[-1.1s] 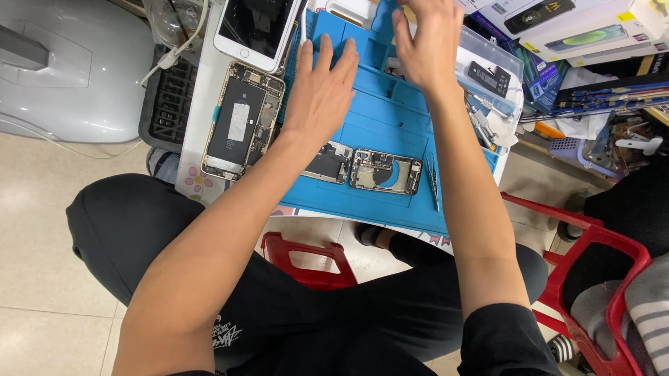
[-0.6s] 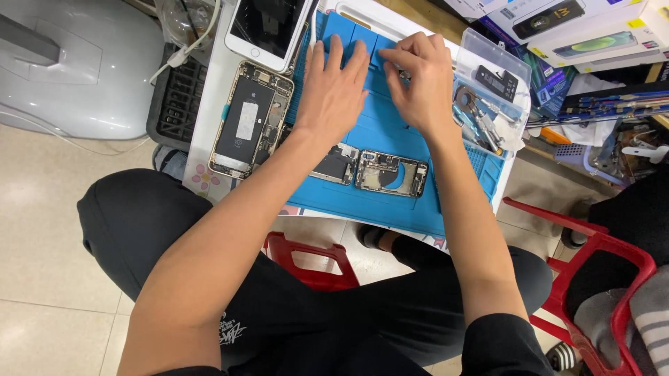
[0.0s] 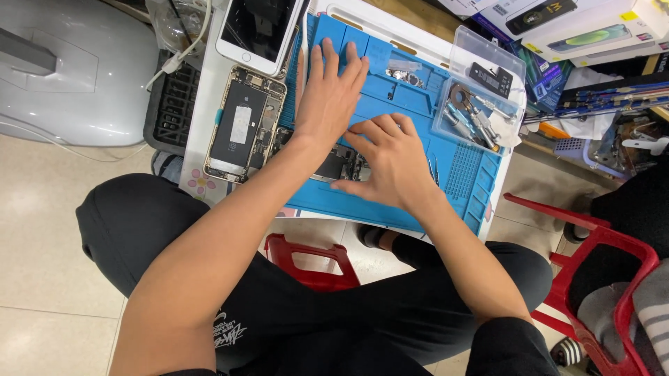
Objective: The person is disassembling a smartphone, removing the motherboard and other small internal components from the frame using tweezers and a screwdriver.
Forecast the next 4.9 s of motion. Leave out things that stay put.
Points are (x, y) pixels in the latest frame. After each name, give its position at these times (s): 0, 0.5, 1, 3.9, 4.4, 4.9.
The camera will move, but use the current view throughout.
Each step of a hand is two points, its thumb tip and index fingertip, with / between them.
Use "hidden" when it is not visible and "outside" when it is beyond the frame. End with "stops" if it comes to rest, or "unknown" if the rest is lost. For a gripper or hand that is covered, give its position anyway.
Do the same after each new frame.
black phone display assembly: (330, 164) (331, 167) (333, 183) (379, 45) stops
open phone frame with round cutout: (364, 169) (364, 169) (364, 169) (364, 169) (364, 169) (456, 186)
left hand: (355, 94)/(367, 55) (369, 92)/(388, 52) (364, 98)/(378, 60) (377, 104)/(349, 66) (364, 197)/(379, 143) (362, 183)/(364, 142)
right hand: (327, 186)/(341, 137) (326, 183)/(337, 144) (342, 202)/(348, 161) unknown

